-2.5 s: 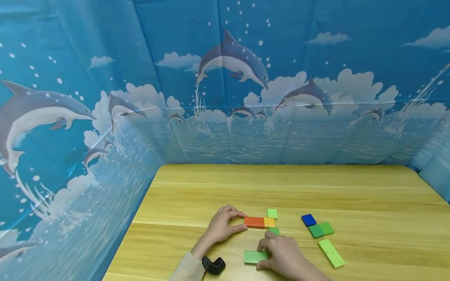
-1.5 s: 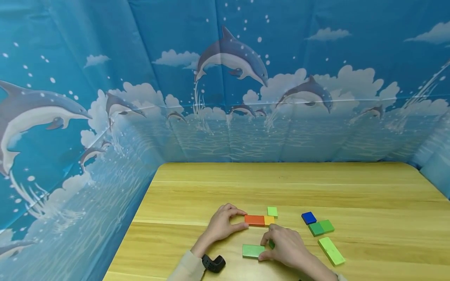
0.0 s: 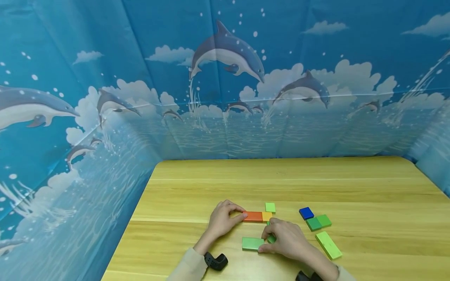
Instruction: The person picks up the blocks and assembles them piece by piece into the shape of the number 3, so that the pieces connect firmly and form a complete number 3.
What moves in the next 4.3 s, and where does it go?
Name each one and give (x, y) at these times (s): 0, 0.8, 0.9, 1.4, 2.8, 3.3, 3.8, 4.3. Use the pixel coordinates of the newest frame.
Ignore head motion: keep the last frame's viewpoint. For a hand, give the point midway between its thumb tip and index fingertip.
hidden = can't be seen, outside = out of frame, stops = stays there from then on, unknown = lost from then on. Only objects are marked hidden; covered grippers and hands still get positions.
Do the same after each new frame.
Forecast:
blue square block: (307, 213) (307, 213) (307, 213) (307, 213) (307, 213) (307, 213) (306, 211) (298, 219)
right hand: (267, 246) (269, 246) (269, 247) (269, 247) (270, 247) (283, 227) (310, 212) (302, 221)

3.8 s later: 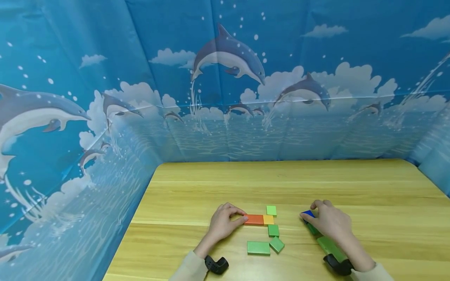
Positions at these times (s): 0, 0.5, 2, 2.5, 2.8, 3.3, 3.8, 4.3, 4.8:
blue square block: (308, 214) (300, 222) (281, 274) (256, 273) (246, 267) (239, 255) (239, 254) (239, 256) (238, 250)
right hand: (312, 215) (304, 224) (286, 277) (261, 276) (251, 271) (244, 259) (243, 255) (243, 257) (242, 252)

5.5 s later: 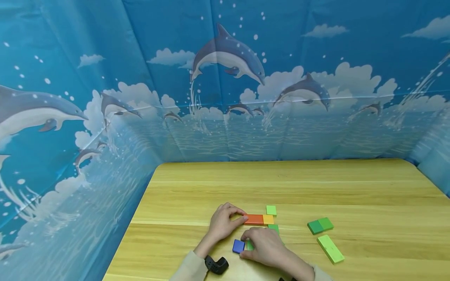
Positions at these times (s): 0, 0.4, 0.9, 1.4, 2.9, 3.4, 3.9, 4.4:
dark green square block: (315, 227) (315, 227) (315, 227) (315, 227) hidden (315, 225) (315, 224) (301, 217)
right hand: (247, 249) (248, 250) (249, 249) (251, 249) (291, 232) (315, 227) (315, 226) (302, 219)

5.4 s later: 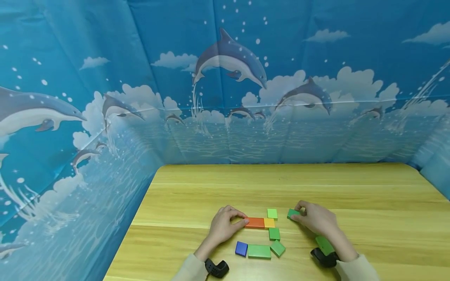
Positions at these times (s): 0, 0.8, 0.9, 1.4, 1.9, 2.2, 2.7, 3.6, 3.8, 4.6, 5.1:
dark green square block: (294, 215) (280, 204) (279, 204) (276, 203) (271, 204) stops
right hand: (300, 215) (287, 204) (287, 203) (285, 204) (281, 205) (280, 203) (279, 203) (279, 202) (286, 195) (332, 225) (338, 227)

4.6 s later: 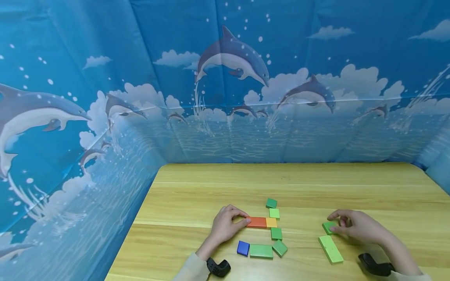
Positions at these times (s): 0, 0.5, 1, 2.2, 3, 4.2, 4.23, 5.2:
lime green rectangular block: (331, 249) (331, 249) (326, 246) (290, 197) (264, 186) (256, 196) stops
right hand: (334, 225) (340, 226) (338, 249) (300, 201) (275, 187) (266, 194) stops

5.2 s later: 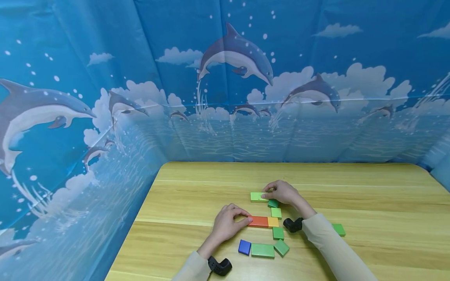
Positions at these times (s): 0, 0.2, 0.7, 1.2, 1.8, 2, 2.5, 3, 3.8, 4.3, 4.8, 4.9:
green square block: (339, 229) (339, 229) (339, 229) (339, 229) (336, 229) (330, 226) (302, 216) (286, 198) (267, 183) (256, 183) (247, 186) (246, 187)
right hand: (269, 195) (269, 195) (281, 194) (332, 217) (344, 228) (337, 226) (309, 216) (294, 199) (275, 185) (265, 184) (256, 187) (255, 187)

